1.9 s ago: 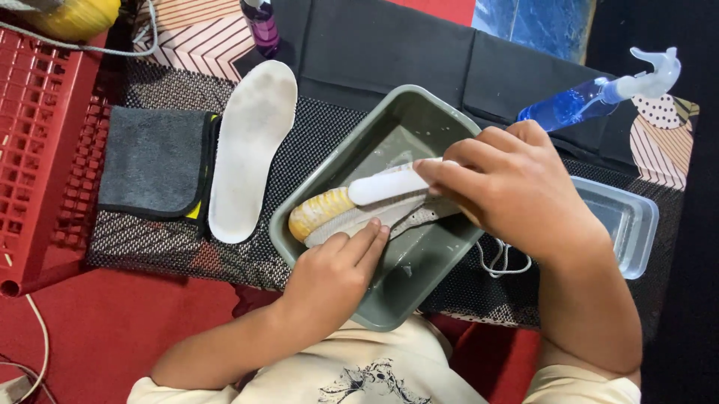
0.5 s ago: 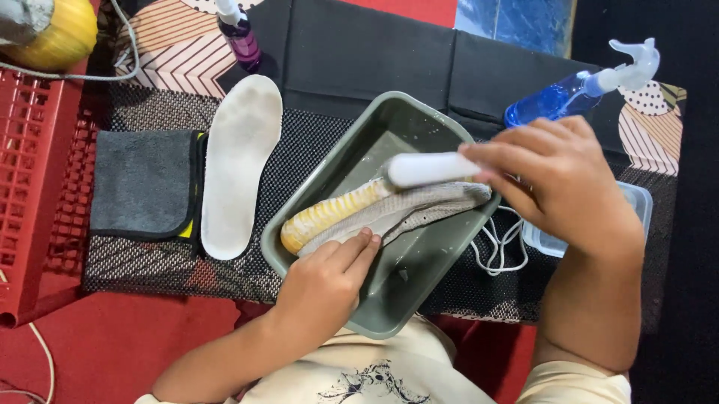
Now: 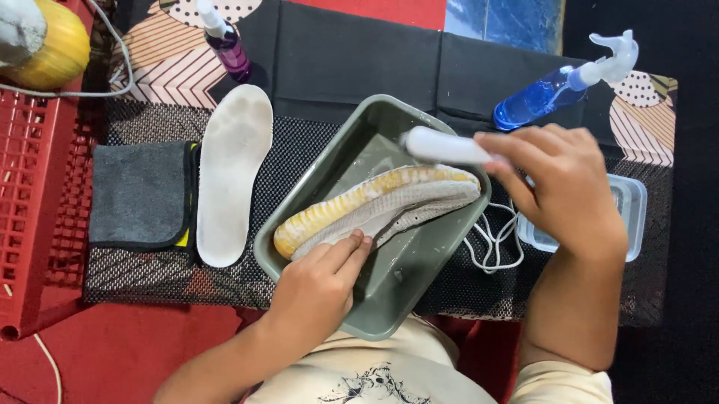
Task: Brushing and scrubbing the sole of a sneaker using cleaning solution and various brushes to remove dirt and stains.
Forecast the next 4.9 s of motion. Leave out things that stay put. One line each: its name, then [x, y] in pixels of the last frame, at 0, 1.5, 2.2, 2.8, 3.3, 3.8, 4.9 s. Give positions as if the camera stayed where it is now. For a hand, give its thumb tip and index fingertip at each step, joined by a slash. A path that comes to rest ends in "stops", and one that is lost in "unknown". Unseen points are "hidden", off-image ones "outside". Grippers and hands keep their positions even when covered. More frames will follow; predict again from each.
white knit sneaker with yellow sole: [373, 209] [376, 208] [377, 207] [377, 206] [375, 207] [368, 216] [361, 223]
white scrub brush: [455, 149] [476, 174] [484, 168] [492, 171] [456, 176] [394, 187] [360, 199]
right hand: [486, 164]/[479, 141] [509, 191]/[496, 168] [510, 186]/[507, 165] [517, 192]/[517, 173] [489, 189]/[484, 171] [425, 187]/[417, 175] [388, 195]/[379, 181]

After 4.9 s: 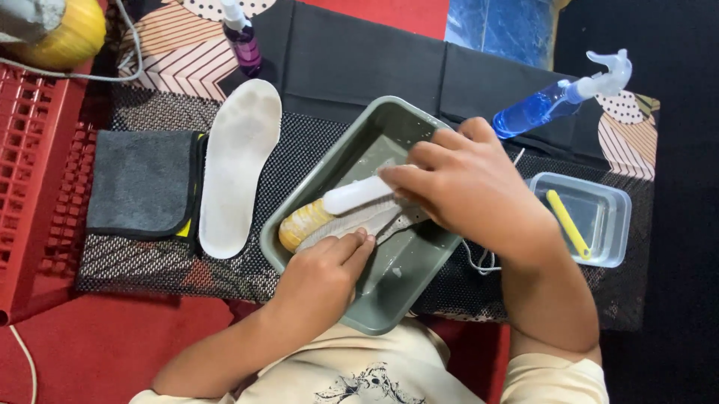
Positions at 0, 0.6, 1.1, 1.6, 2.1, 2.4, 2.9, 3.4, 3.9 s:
white knit sneaker with yellow sole: [365, 218] [380, 205] [376, 215] [376, 215] [375, 209] [377, 206] [353, 192] [369, 196] [383, 168]
white scrub brush: [368, 192] [459, 156] [466, 165] [459, 177] [463, 164] [483, 166] [533, 172] [493, 153] [506, 161]
left hand: [352, 262]/[371, 237] [346, 262]/[372, 236] [405, 280]/[413, 259] [362, 285]/[367, 265] [353, 234]/[352, 254] [357, 234]/[354, 249] [348, 230]/[354, 211] [362, 195]/[343, 179] [333, 111]/[384, 119]
right hand: [396, 189]/[387, 176] [490, 170]/[490, 151] [482, 186]/[489, 165] [478, 197]/[483, 173] [480, 189]/[483, 164] [497, 192]/[501, 167] [526, 198]/[535, 177] [498, 183]/[506, 156] [508, 186]/[509, 166]

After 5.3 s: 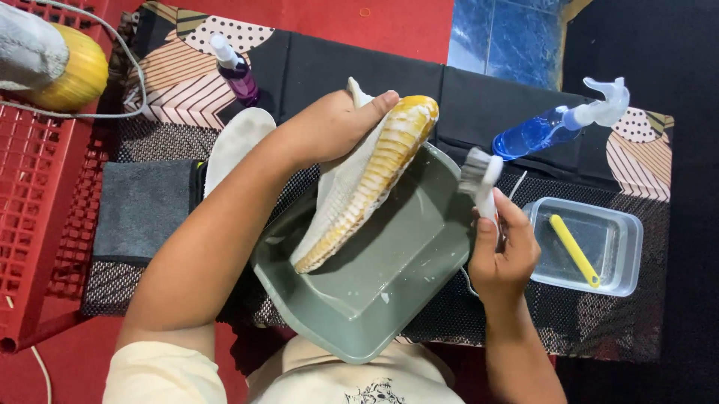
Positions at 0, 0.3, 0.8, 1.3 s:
white knit sneaker with yellow sole: [362, 180] [362, 172] [361, 198] [376, 202]
white scrub brush: [484, 191] [518, 171] [508, 175] [584, 250]
left hand: [391, 96]/[370, 137] [373, 86]/[367, 125] [380, 119]/[359, 160] [377, 128]/[368, 172]
right hand: [490, 219]/[496, 193] [513, 214]/[512, 187] [513, 210]/[514, 185] [597, 290]/[594, 276]

